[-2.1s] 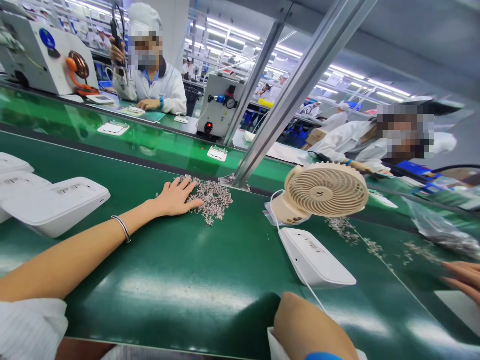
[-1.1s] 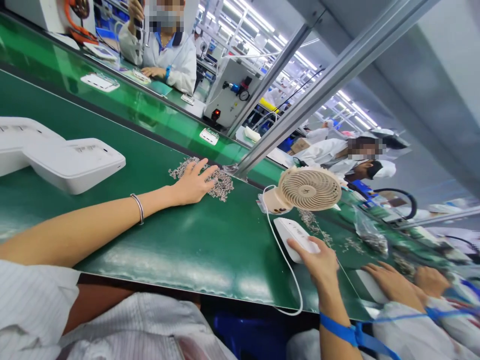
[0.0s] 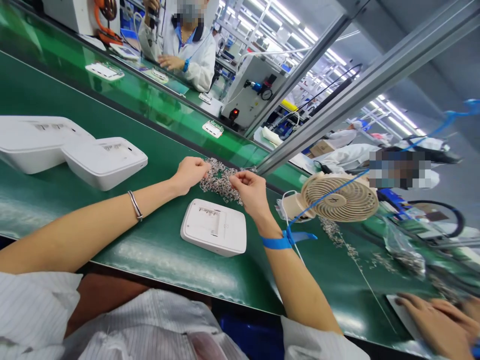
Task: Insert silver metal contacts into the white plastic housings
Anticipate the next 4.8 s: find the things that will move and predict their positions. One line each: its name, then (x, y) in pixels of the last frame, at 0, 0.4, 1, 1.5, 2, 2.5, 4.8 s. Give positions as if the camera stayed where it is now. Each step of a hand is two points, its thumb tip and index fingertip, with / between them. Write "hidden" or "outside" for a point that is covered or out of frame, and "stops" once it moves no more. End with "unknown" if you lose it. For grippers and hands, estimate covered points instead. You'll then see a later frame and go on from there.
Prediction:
white plastic housing: (214, 227) (214, 227) (216, 233) (213, 244) (219, 221) (211, 214) (109, 142)
white plastic housing: (405, 316) (405, 316) (405, 316) (405, 316) (405, 316) (405, 316) (331, 256)
small silver metal contact: hidden hidden hidden (241, 199) (242, 200) (228, 209) hidden
left hand: (212, 165)/(210, 173) (210, 151)/(215, 160) (206, 220)/(207, 208) (218, 235)/(218, 207) (229, 250)/(226, 218) (227, 242)/(225, 220) (171, 147)/(151, 138)
right hand: (230, 176)/(232, 179) (225, 169)/(220, 167) (232, 199)/(230, 201) (242, 202)/(239, 200) (244, 202)/(243, 206) (234, 210)/(228, 215) (323, 257)/(347, 259)

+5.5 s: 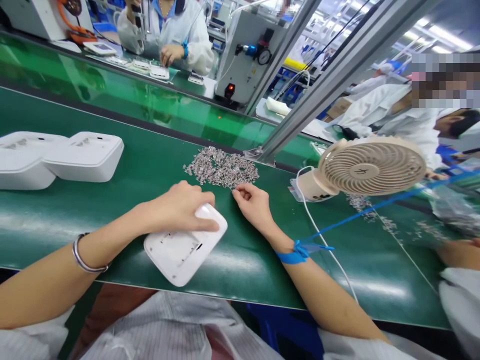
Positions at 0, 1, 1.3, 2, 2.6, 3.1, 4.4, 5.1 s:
white plastic housing: (185, 243) (207, 224) (202, 218) (202, 216) (201, 215) (201, 217) (99, 165) (99, 165)
small silver metal contact: (233, 190) (223, 211) (223, 212) (223, 212) (220, 212) hidden hidden hidden
left hand: (213, 222)/(207, 212) (206, 205)/(201, 197) (215, 226)/(210, 219) (225, 242)/(219, 213) (226, 238)/(219, 213) (225, 241)/(221, 212) (188, 198)/(180, 173) (194, 204)/(191, 181)
right hand: (233, 191)/(234, 194) (229, 211)/(227, 216) (228, 213)/(223, 218) (233, 217)/(223, 215) (231, 221)/(220, 216) (227, 211)/(227, 203) (257, 191)/(256, 187) (254, 189)/(256, 192)

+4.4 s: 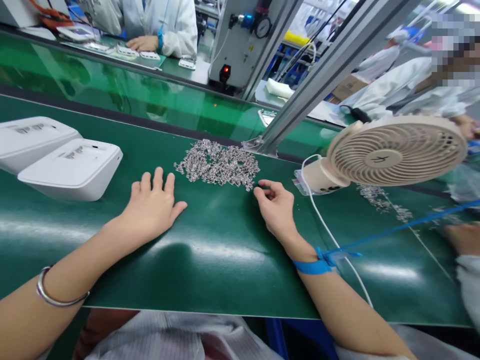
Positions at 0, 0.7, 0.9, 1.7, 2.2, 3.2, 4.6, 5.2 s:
left hand: (180, 201)/(170, 173) (186, 207)/(183, 182) unknown
right hand: (256, 188)/(256, 183) (253, 187)/(255, 190) (252, 186)/(254, 189) (236, 196)/(233, 199) (223, 202)/(218, 189) (221, 200)/(214, 190) (228, 203)/(219, 202) (220, 217)/(204, 211)

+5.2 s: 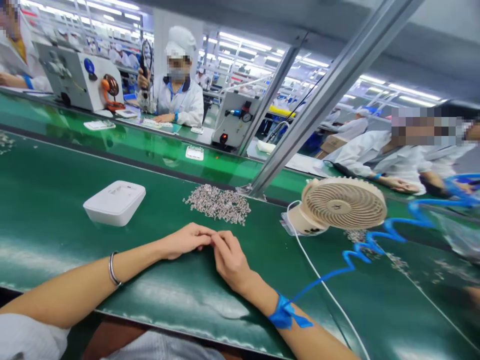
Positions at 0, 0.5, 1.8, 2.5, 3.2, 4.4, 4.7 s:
small silver metal contact: hidden hidden hidden (224, 232) (227, 230) (218, 240) hidden
left hand: (215, 240)/(224, 243) (217, 239)/(221, 246) (218, 242)/(212, 247) (220, 238)/(220, 243) (220, 242)/(219, 246) (218, 239)/(219, 245) (219, 248)/(222, 254)
right hand: (218, 244)/(205, 238) (216, 253)/(206, 247) (219, 246)/(214, 249) (229, 235)/(225, 240) (232, 234)/(228, 236) (222, 244)/(218, 247) (222, 251)/(214, 244)

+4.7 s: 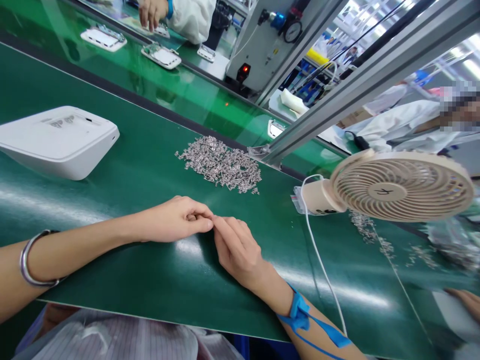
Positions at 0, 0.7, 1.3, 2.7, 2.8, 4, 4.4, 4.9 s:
white plastic housing: (456, 318) (456, 318) (456, 318) (456, 318) (456, 318) (353, 253) (239, 244) (226, 240)
small silver metal contact: hidden hidden hidden (245, 220) (277, 224) hidden hidden hidden
left hand: (214, 227)/(216, 231) (210, 228)/(202, 237) (210, 226)/(201, 236) (209, 225)/(200, 234) (208, 226)/(200, 235) (209, 225)/(202, 234) (213, 222)/(214, 208) (215, 251)/(220, 219)
right hand: (217, 228)/(208, 220) (214, 228)/(208, 233) (215, 226)/(210, 236) (249, 223)/(244, 223) (282, 229)/(277, 228) (350, 259)/(344, 252) (227, 251)/(219, 253) (240, 217)/(237, 223)

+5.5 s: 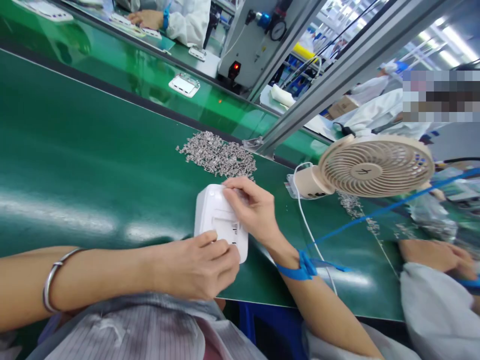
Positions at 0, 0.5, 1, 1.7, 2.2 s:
white plastic housing: (221, 222) (198, 192) (199, 200) stops
small silver metal contact: hidden (232, 194) (222, 199) stops
left hand: (225, 279)/(233, 263) (211, 241)/(224, 210) (219, 235)/(222, 207) (219, 236)/(221, 202) (219, 232)/(219, 201)
right hand: (227, 190)/(224, 194) (237, 197)/(237, 199) (226, 201)/(225, 205) (231, 206)/(224, 202) (232, 213)/(224, 203)

